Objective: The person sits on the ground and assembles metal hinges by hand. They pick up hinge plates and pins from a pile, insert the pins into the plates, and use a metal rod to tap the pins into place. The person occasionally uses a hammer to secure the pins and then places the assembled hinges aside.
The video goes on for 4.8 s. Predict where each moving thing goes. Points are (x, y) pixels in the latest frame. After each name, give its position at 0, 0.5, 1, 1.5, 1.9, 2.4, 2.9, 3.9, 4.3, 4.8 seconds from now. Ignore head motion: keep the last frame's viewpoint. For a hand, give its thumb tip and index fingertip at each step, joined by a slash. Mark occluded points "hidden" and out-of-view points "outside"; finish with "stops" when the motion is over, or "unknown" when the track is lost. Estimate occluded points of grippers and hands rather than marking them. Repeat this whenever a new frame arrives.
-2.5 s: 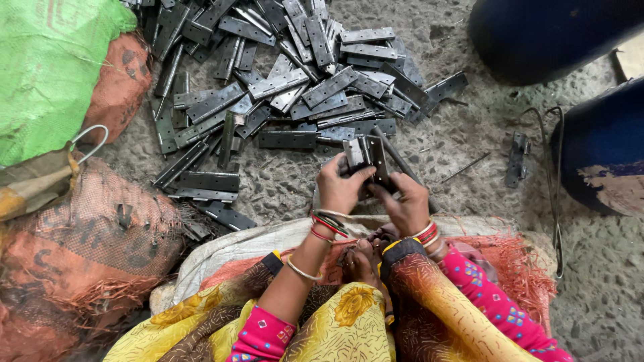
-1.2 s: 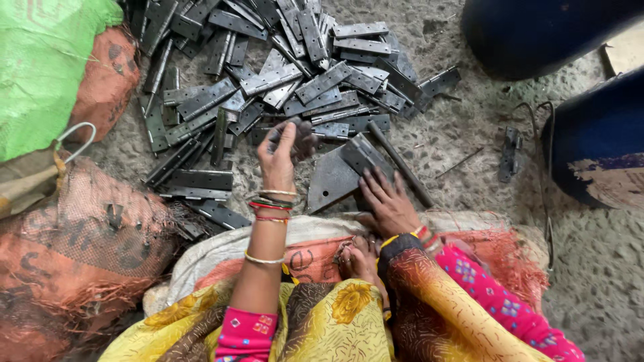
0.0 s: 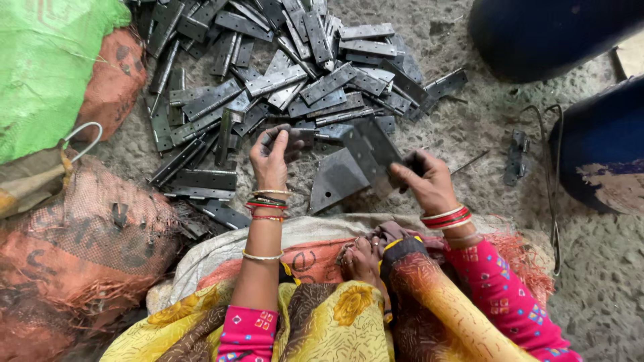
metal rod: (411, 158) (411, 158) (411, 158) (411, 158) (411, 158) (411, 158) (411, 158) (420, 127) (371, 152) (387, 126)
steel hinge: (374, 156) (380, 169) outside hidden hidden hidden hidden hidden hidden hidden
steel hinge: (292, 137) (297, 131) (309, 143) (346, 146) (348, 143) (331, 147) (343, 155) (344, 144) (344, 148) (352, 149)
left hand: (282, 130)/(286, 126) (299, 149)/(292, 123) (301, 157)/(300, 135) (338, 140)/(334, 138) (346, 141)/(341, 144) (286, 127)/(289, 129) (352, 164)/(349, 170) (340, 151)/(339, 136) (343, 152)/(340, 143) (346, 155)/(344, 147)
right hand: (398, 169)/(403, 173) (398, 175)/(399, 181) outside (350, 173)/(344, 169) (353, 177)/(349, 168) (349, 177)/(355, 167) (356, 178)/(362, 170) (429, 161)/(430, 167) (387, 181)/(397, 178) (404, 174)/(407, 157)

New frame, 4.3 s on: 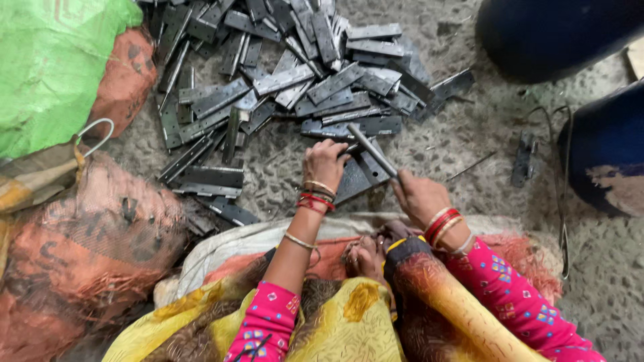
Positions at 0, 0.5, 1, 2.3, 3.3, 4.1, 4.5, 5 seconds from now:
metal rod: (374, 154) (390, 127) (486, 92) (497, 75) (408, 95) (547, 134) (422, 116) (378, 163)
steel hinge: (347, 150) (356, 151) (358, 153) (350, 147) (356, 156) (359, 156) (357, 151) (356, 158)
left hand: (347, 155)/(344, 146) (350, 158)/(347, 149) (352, 160)/(350, 152) (340, 152)/(336, 147) (341, 156)/(341, 153) (355, 168)/(353, 155) (354, 167)/(352, 155) (349, 168)/(350, 154)
right hand: (390, 183)/(400, 180) (407, 175)/(410, 158) (445, 179)/(454, 160) (457, 158)/(456, 141) (435, 141)/(439, 126) (436, 179)/(430, 169) (438, 172)/(438, 176) (390, 199)/(400, 203)

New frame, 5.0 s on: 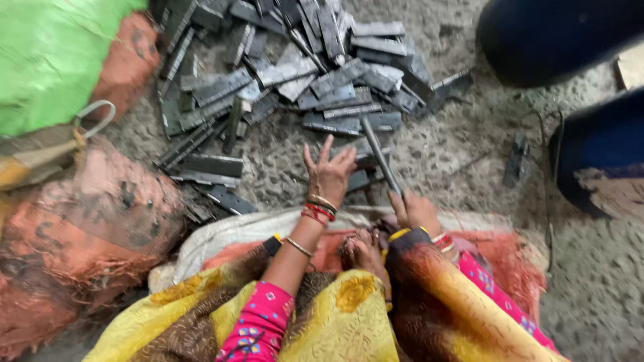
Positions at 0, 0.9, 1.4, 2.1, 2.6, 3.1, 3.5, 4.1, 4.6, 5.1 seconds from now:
metal rod: (382, 159) (372, 172) (485, 163) (387, 191) (452, 146) (376, 182) (416, 168) (573, 167) (474, 105) (402, 149)
steel hinge: (360, 154) (358, 155) (347, 150) (343, 144) (360, 148) (347, 151) (353, 146) (360, 150) stops
left hand: (352, 163)/(354, 149) (342, 146)/(335, 133) (338, 153)/(327, 138) (331, 159)/(322, 147) (355, 171)/(349, 158) (348, 168)/(328, 152) (351, 153)/(341, 139) (360, 148)/(357, 135) (361, 153)/(359, 140) (361, 155)/(358, 145)
right hand: (391, 196)/(401, 201) (388, 201)/(398, 204) (448, 203)/(444, 200) (386, 202)/(400, 202) (444, 195)/(441, 198) (390, 212)/(398, 216) (416, 198)/(413, 207) (507, 195)/(496, 166) (468, 186)/(466, 169) (418, 183)/(419, 188)

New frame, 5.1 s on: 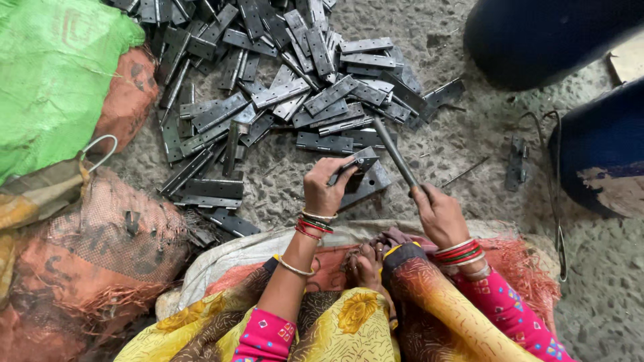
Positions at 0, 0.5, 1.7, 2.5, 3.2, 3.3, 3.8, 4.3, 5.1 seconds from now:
metal rod: (396, 156) hidden (404, 176) stops
steel hinge: (354, 165) (377, 181) hidden hidden hidden hidden hidden hidden hidden
steel hinge: hidden hidden hidden hidden hidden hidden (381, 108) (347, 117) (344, 167)
left hand: (354, 165)/(350, 156) (369, 170)/(365, 166) (330, 156)/(330, 141) (297, 149)/(295, 137) (303, 152)/(301, 140) (305, 153)/(303, 141) (313, 156)/(311, 146) (312, 153)/(310, 144) (334, 164)/(332, 156)
right hand: (415, 189)/(417, 194) (389, 188)/(384, 175) outside (334, 148)/(336, 133) (341, 141)/(347, 132) (344, 141)/(350, 133) (357, 140)/(365, 120) (360, 138)/(367, 127) (364, 167)/(364, 169)

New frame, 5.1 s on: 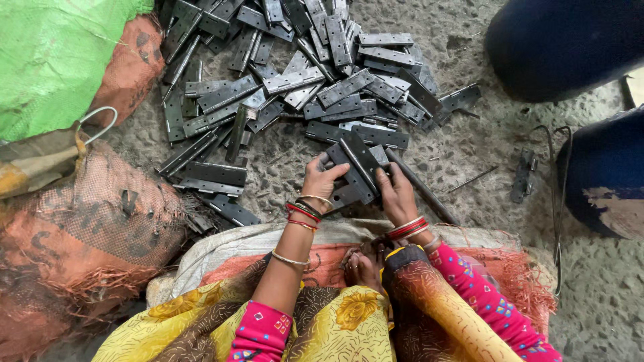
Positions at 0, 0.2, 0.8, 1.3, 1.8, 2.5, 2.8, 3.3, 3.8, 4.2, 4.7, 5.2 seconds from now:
steel hinge: (355, 167) (348, 157) (288, 145) (328, 170) (323, 170) (314, 171) (315, 174) (316, 178) (325, 173) stops
steel hinge: (330, 133) (330, 133) (331, 130) (361, 154) (359, 167) (325, 160) (327, 162) (325, 168) (333, 163) (331, 163) stops
steel hinge: (380, 137) (380, 137) (380, 137) (380, 137) (380, 137) (385, 126) (382, 111) (374, 166) (351, 165) (338, 164) (339, 168) (334, 168)
steel hinge: hidden hidden hidden (386, 89) (386, 89) (386, 89) (386, 89) (386, 89) (386, 89) (384, 88) (395, 112) (385, 107)
left hand: (347, 163)/(344, 154) (327, 149)/(328, 144) (284, 137)/(285, 123) (333, 154)/(328, 157) (339, 161)/(333, 156) (330, 158)/(332, 154) (329, 154)/(332, 154) (323, 158)/(325, 158) (337, 152)/(341, 150) (336, 157)/(339, 154) (332, 155)/(339, 153) (330, 159)/(330, 156)
right hand: (377, 169)/(375, 170) (375, 158)/(367, 163) (342, 146)/(347, 140) (367, 185)/(376, 163) (384, 167)/(372, 170) (382, 144)/(388, 134) (392, 125)/(397, 119) (380, 185)/(385, 164) (381, 143)/(380, 148) (390, 99)/(390, 81) (407, 128)/(409, 133) (385, 105)/(384, 94)

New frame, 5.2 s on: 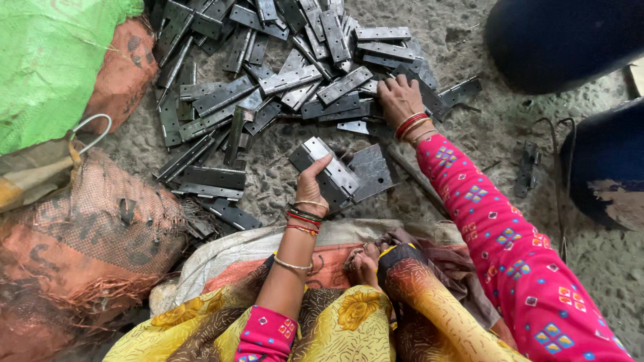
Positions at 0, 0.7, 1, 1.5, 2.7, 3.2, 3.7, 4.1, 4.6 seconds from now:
metal rod: (415, 179) (415, 179) (415, 179) (415, 179) (415, 179) (415, 179) (417, 173) (417, 166) (373, 173)
steel hinge: (320, 176) (320, 177) (318, 172) (321, 176) (325, 170) (336, 174) (342, 151) (378, 169) (378, 169)
steel hinge: (324, 173) (324, 174) (321, 170) (325, 173) (328, 169) (341, 172) (342, 151) (378, 169) (378, 169)
steel hinge: (330, 170) (330, 172) (327, 168) (330, 171) (332, 168) (345, 170) (342, 151) (378, 169) (378, 169)
steel hinge: (382, 103) (411, 105) (371, 161) (389, 125) (345, 160) (355, 165) (343, 151) (378, 170) (378, 170)
left hand: (327, 158)/(328, 155) (327, 159)/(328, 158) (322, 158)/(322, 155) (326, 158)/(329, 157) (324, 151)/(340, 153) (351, 162)/(347, 154) (365, 158)/(356, 146) (388, 177)/(378, 149) (389, 178)/(377, 152)
right hand: (382, 100)/(382, 88) (417, 135)/(426, 106) (388, 177)/(382, 150) (393, 147)/(396, 139) (359, 196)/(363, 170) (369, 188)/(379, 178) (428, 193)/(441, 182) (431, 186)/(441, 189) (404, 202)/(409, 195)

